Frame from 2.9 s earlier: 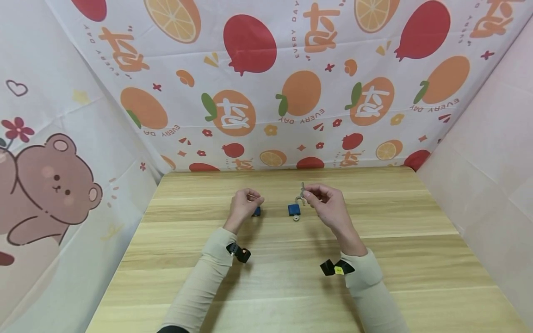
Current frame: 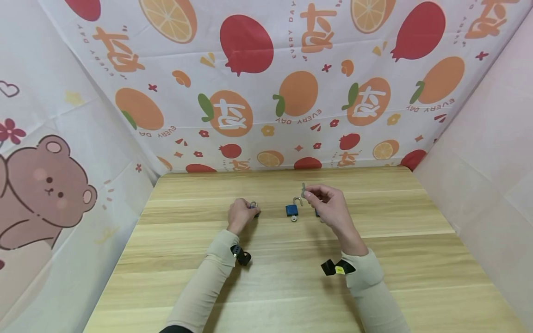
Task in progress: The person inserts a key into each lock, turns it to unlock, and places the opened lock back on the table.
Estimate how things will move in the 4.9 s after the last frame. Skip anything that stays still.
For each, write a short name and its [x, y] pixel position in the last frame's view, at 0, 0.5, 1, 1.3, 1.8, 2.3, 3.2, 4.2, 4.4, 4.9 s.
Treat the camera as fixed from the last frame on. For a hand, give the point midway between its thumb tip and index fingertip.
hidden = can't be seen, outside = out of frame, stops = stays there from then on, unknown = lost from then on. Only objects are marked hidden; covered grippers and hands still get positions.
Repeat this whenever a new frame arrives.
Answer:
blue padlock: [255, 210] [255, 209] [255, 204] [255, 200] [259, 193] [266, 189] [269, 184] [272, 182] stops
small silver key: [303, 191] [303, 190] [302, 189] [302, 189] [301, 189] [302, 190] [297, 192] [289, 196] [286, 197] [284, 199]
left hand: [241, 212] [242, 211] [242, 203] [243, 198] [247, 192] [253, 187] [254, 181] [257, 179] stops
right hand: [291, 193] [291, 193] [289, 192] [289, 192] [289, 192] [290, 193] [284, 196] [276, 199] [274, 200] [271, 202]

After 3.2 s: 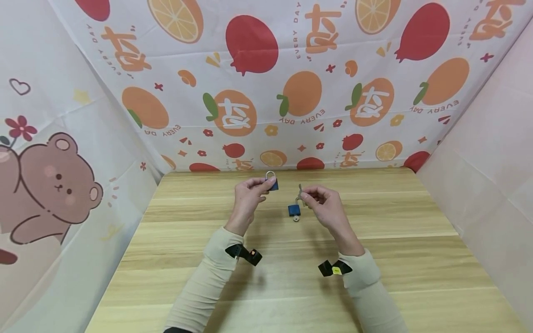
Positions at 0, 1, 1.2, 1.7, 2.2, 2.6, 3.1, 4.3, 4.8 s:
small silver key: [300, 191] [292, 195] [289, 196] [287, 198] [284, 198] [282, 197] [281, 195] stops
right hand: [288, 195] [279, 198] [277, 199] [274, 201] [271, 202] [269, 201] [268, 199] [268, 196] [267, 194]

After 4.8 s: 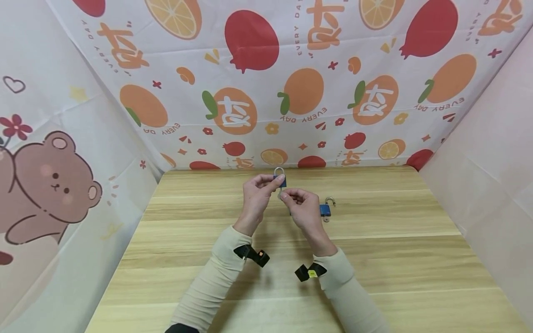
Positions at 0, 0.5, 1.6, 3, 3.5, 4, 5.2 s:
right hand: [267, 194] [271, 192] [270, 197] [269, 199] [270, 198] [270, 196] [274, 186]

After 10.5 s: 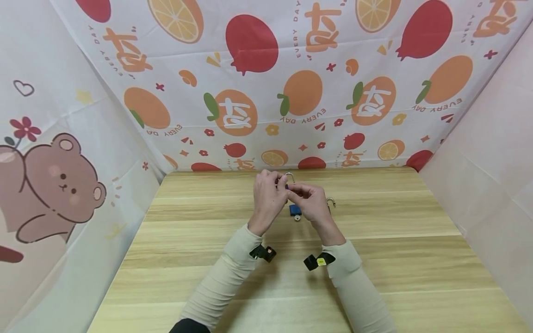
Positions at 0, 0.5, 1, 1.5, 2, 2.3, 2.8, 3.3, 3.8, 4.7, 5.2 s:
blue padlock: [286, 185] [285, 187] [283, 187] [282, 186] [276, 186] [275, 187] [273, 190] [271, 195] [269, 201] [267, 208] [267, 208]
small silver key: hidden [285, 199] [283, 198] [282, 197] [277, 197] [276, 197] [274, 199] [271, 205] [269, 210] [267, 216] hidden
left hand: [273, 179] [271, 178] [268, 178] [263, 180] [258, 185] [258, 187] [256, 192] [254, 198] [251, 204] [250, 210] [251, 211]
right hand: [272, 190] [272, 189] [270, 188] [269, 186] [265, 187] [263, 187] [261, 191] [259, 197] [257, 205] [252, 213] [252, 214]

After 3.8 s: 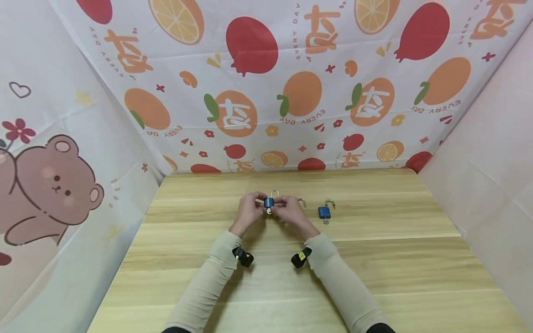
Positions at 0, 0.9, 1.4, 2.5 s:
right hand: [257, 206] [252, 214] stops

